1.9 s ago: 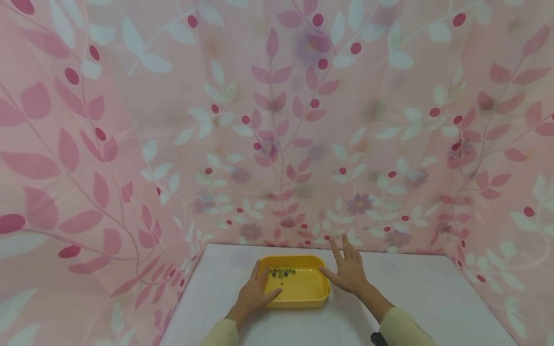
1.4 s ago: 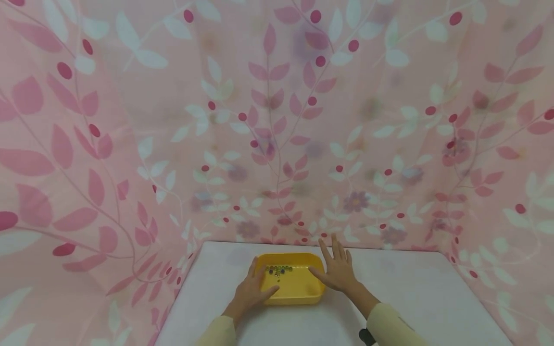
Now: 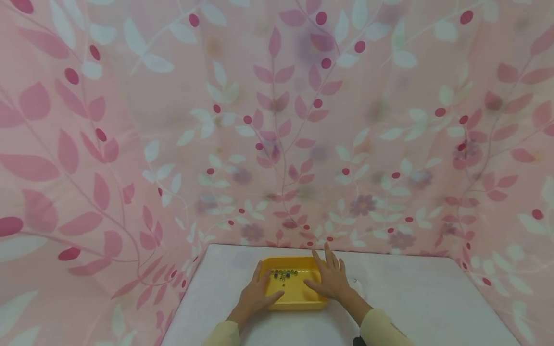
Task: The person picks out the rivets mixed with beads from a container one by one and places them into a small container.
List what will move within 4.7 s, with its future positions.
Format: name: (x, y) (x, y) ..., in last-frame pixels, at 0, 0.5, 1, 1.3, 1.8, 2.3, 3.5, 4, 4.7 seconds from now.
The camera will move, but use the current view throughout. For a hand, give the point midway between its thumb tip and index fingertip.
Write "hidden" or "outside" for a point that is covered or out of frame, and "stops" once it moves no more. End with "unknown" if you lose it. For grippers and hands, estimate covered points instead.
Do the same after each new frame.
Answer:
right hand: (308, 267) (306, 270) (301, 272) (297, 273) (292, 273) (286, 273) (281, 283) stops

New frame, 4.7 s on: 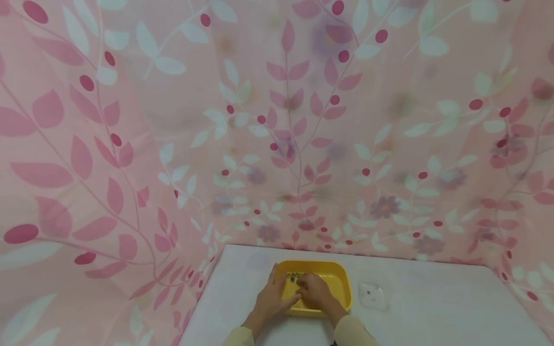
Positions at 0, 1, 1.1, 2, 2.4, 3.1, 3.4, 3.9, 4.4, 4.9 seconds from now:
small metal rivet: hidden (301, 288) (301, 288) (307, 282) (307, 277) (322, 267) (327, 266) (333, 263) (342, 264) (350, 264)
right hand: (295, 289) (299, 292) (300, 291) (305, 285) (305, 280) (319, 269) (324, 268) (331, 266) (340, 267) (349, 266)

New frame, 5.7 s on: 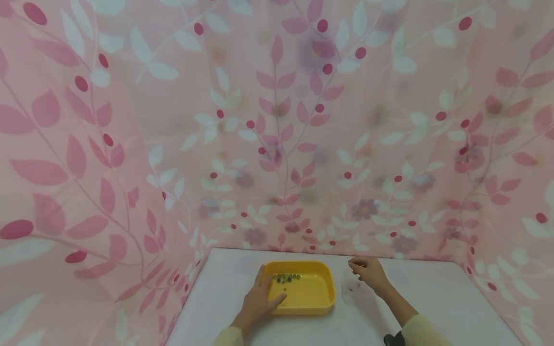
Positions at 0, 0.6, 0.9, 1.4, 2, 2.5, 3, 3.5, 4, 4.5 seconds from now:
small metal rivet: (349, 263) (362, 272) (361, 279) (360, 282) hidden hidden hidden hidden hidden hidden
right hand: (348, 265) (361, 274) (362, 281) (361, 284) (349, 264) (319, 265) (305, 270) (297, 275) (293, 276) (281, 286)

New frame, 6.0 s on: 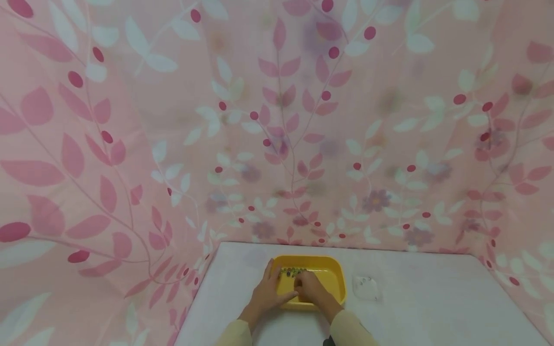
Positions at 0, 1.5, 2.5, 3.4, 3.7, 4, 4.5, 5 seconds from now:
small metal rivet: hidden hidden hidden (314, 264) (317, 263) (323, 260) (332, 261) (348, 258)
right hand: (294, 291) (289, 294) (294, 284) (311, 266) (315, 264) (321, 262) (331, 264) (347, 261)

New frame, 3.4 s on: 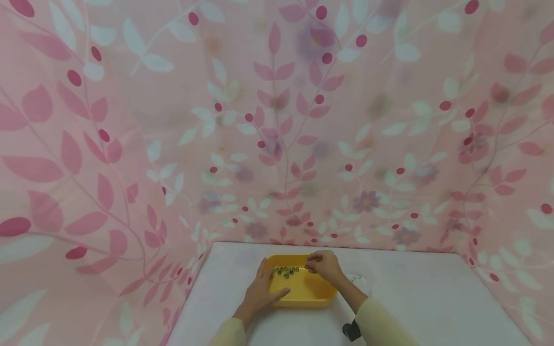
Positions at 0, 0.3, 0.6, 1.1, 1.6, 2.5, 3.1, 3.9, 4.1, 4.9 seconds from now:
small metal rivet: (306, 262) (310, 261) (315, 258) (324, 259) (340, 256) (364, 268) (363, 279) (362, 278) (362, 278) hidden
right hand: (304, 264) (308, 262) (313, 260) (323, 262) (339, 259) (364, 270) (364, 280) (363, 279) (363, 280) (347, 259)

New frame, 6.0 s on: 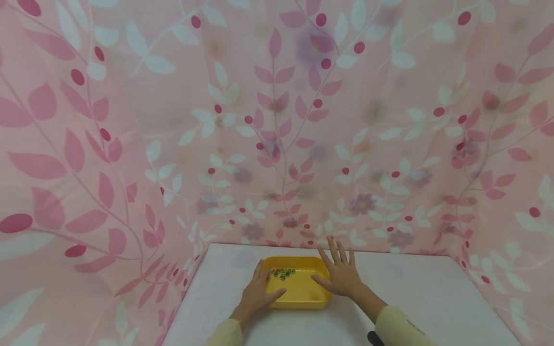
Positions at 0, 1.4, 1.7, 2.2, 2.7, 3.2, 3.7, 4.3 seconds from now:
right hand: (314, 263) (295, 273) (293, 273) (289, 274) (288, 278) (288, 282) stops

